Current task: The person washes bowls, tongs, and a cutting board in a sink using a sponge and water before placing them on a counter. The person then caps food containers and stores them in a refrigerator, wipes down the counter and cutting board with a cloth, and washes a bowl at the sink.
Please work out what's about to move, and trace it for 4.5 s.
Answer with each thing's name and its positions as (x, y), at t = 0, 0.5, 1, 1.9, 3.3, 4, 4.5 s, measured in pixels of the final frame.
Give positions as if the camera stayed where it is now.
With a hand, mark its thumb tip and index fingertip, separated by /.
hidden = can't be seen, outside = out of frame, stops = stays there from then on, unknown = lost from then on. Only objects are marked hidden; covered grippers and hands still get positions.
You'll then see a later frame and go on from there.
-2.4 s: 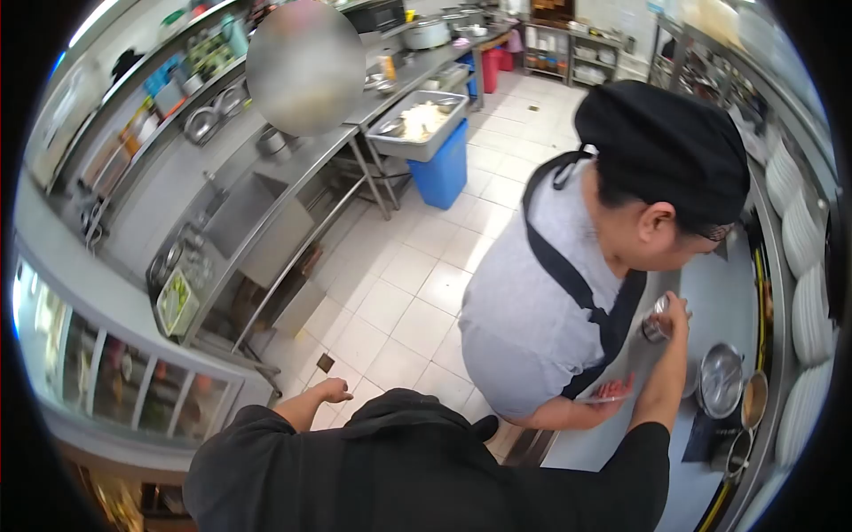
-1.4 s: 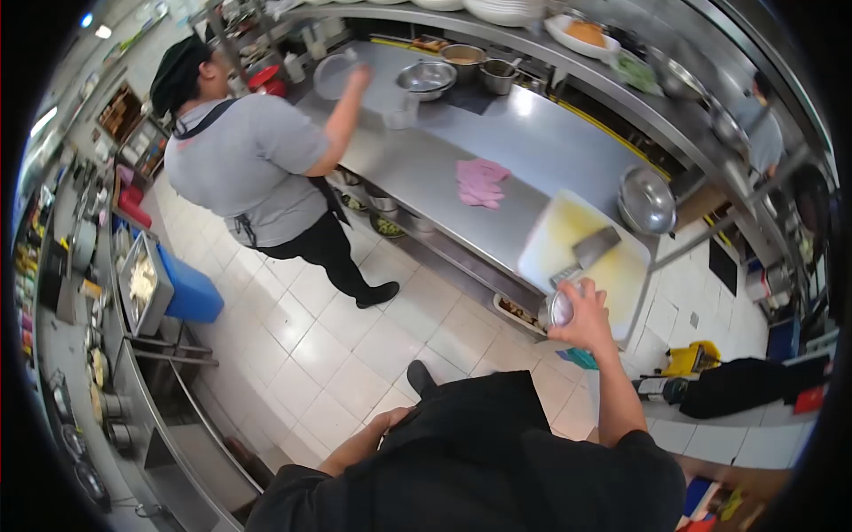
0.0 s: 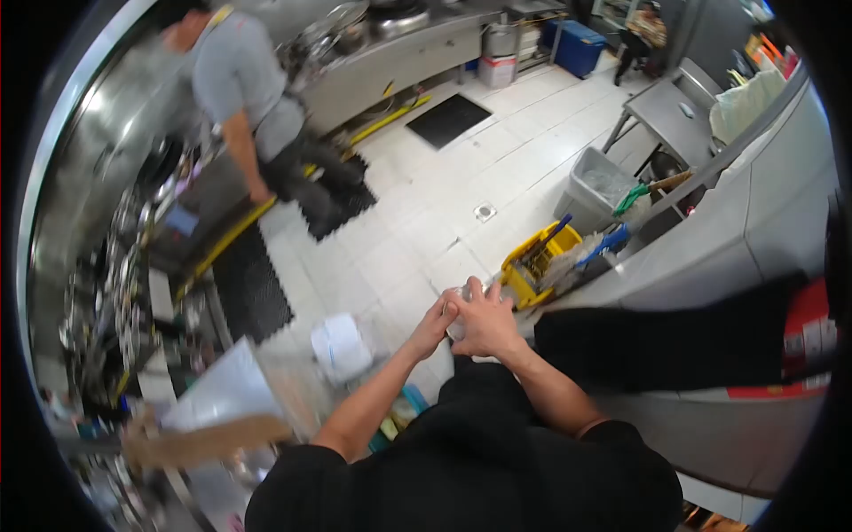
metal canister with plastic lid: (459, 313) (449, 111) (519, 36) outside outside outside outside
left hand: (453, 304)/(464, 294) (380, 152)/(379, 156) (510, 33)/(523, 41) outside outside outside outside
right hand: (465, 342)/(449, 298) (454, 133)/(443, 103) (515, 39)/(534, 19) outside outside/(659, 2) outside outside

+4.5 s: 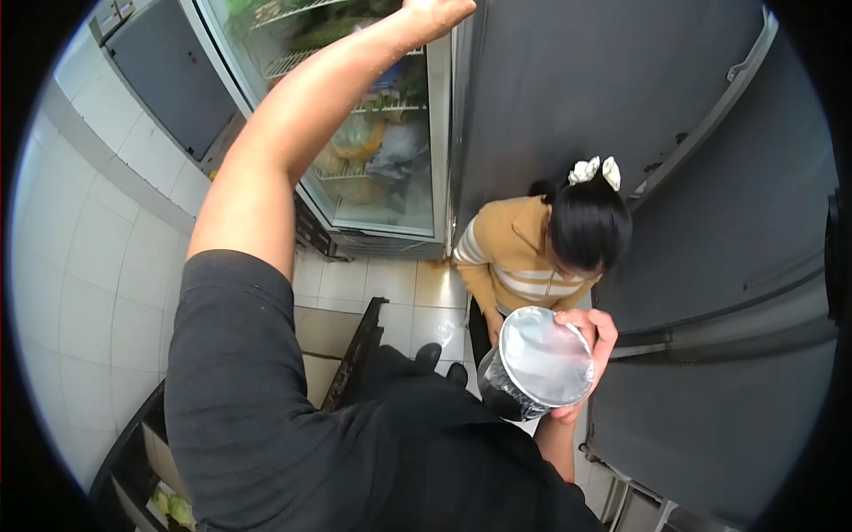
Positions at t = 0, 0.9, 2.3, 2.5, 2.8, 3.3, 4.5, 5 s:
metal canister with plastic lid: (538, 363) outside hidden hidden hidden hidden hidden hidden
glass refrigerator door: (366, 120) (156, 144) (428, 185) (558, 389) stops
blue and green sponge: outside outside outside outside outside outside outside (732, 486)
left hand: (462, 8)/(465, 1) (137, 316)/(128, 275) outside unknown
right hand: (551, 416)/(595, 311) outside (762, 437)/(782, 423) unknown

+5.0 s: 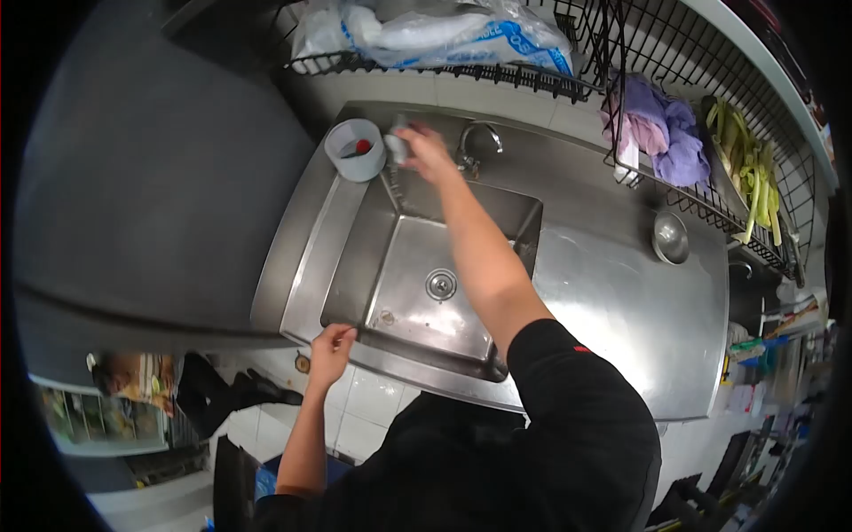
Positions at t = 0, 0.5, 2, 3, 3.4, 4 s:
blue and green sponge: (397, 144) (361, 141) stops
small steel bowl: (670, 237) (670, 237) (492, 206) (508, 194) (656, 305) (695, 355)
faucet lever handle: (470, 168) (470, 168) (470, 168) (452, 149) hidden hidden
left hand: (352, 334)/(350, 333) (462, 228)/(461, 224) (474, 214)/(479, 212) (458, 158)/(462, 165) (488, 234)/(487, 233) (676, 406)/(679, 378)
right hand: (405, 137)/(408, 127) (644, 253)/(649, 264) (524, 184)/(530, 180) (532, 215)/(533, 208) (679, 334)/(673, 329) (709, 376)/(727, 355)

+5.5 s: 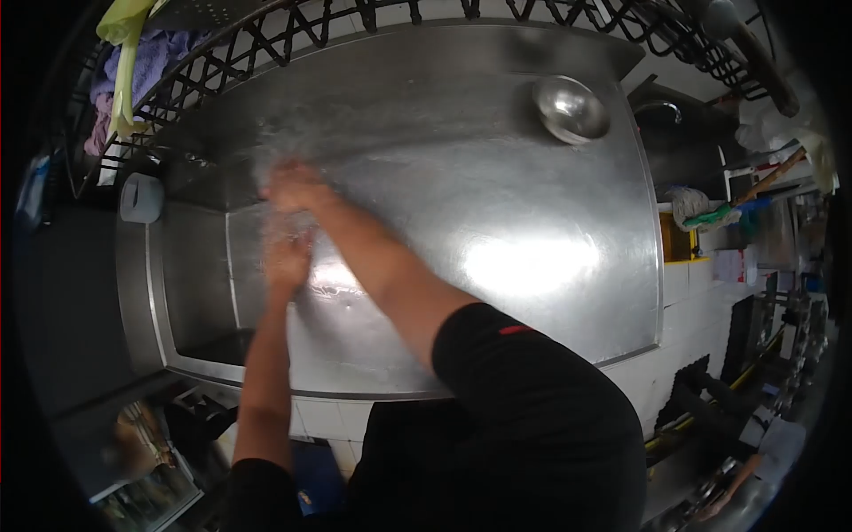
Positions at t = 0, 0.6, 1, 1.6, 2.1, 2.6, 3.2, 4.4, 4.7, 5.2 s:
blue and green sponge: (136, 195) (136, 195) (136, 195) (136, 195) (136, 195) (136, 195) (139, 195) (159, 302) (157, 297) (160, 311)
small steel bowl: (571, 109) (492, 99) (186, 254) (153, 293) (188, 273) (226, 207) (207, 185) (445, 145) (318, 102) (221, 202)
translucent plastic tub: (141, 198) (141, 198) (141, 198) (141, 198) (141, 198) (141, 198) (140, 199) (160, 304) (157, 297) (160, 310)
faucet lever handle: hidden hidden hidden (174, 169) (174, 169) (190, 162) (201, 167) stops
left hand: (309, 245)/(294, 221) (376, 171)/(373, 167) (194, 272)/(191, 264) (162, 307)/(165, 298) (182, 295)/(172, 280) (196, 166)/(203, 160) (133, 205)/(143, 207) (154, 326)/(161, 318) (151, 322)/(157, 312) (154, 331)/(157, 319)
right hand: (270, 190)/(277, 177) (518, 115)/(527, 108) (573, 140)/(595, 131) (250, 196)/(252, 173) (225, 235)/(232, 209) (235, 210)/(245, 187) (216, 191)/(227, 172) (449, 148)/(482, 106) (332, 111)/(357, 78) (232, 212)/(239, 190)

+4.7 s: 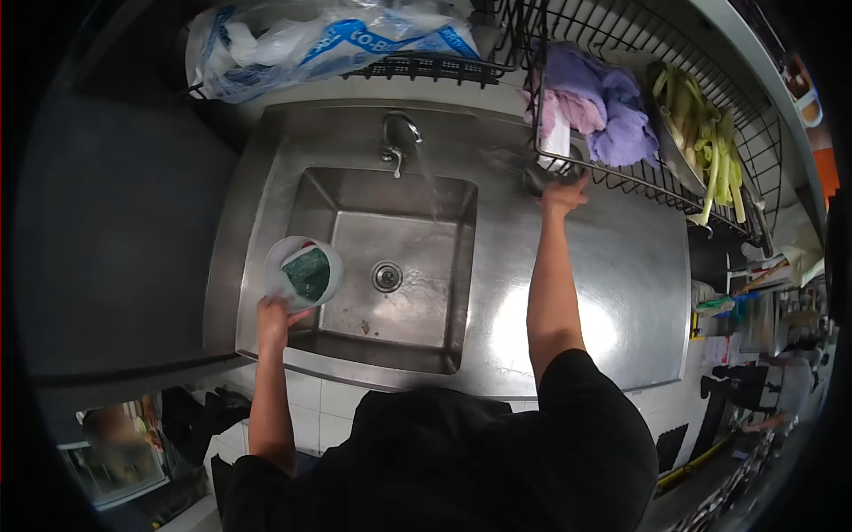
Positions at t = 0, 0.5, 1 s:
blue and green sponge: (307, 273) (301, 289) (292, 305)
small steel bowl: (554, 173) (446, 209) (435, 191)
translucent plastic tub: (302, 273) (297, 288) (289, 305)
left hand: (281, 298)/(285, 289) (277, 309)/(279, 296) (267, 322)/(272, 310)
right hand: (562, 185)/(590, 174) (466, 224)/(471, 207) (460, 203)/(462, 189)

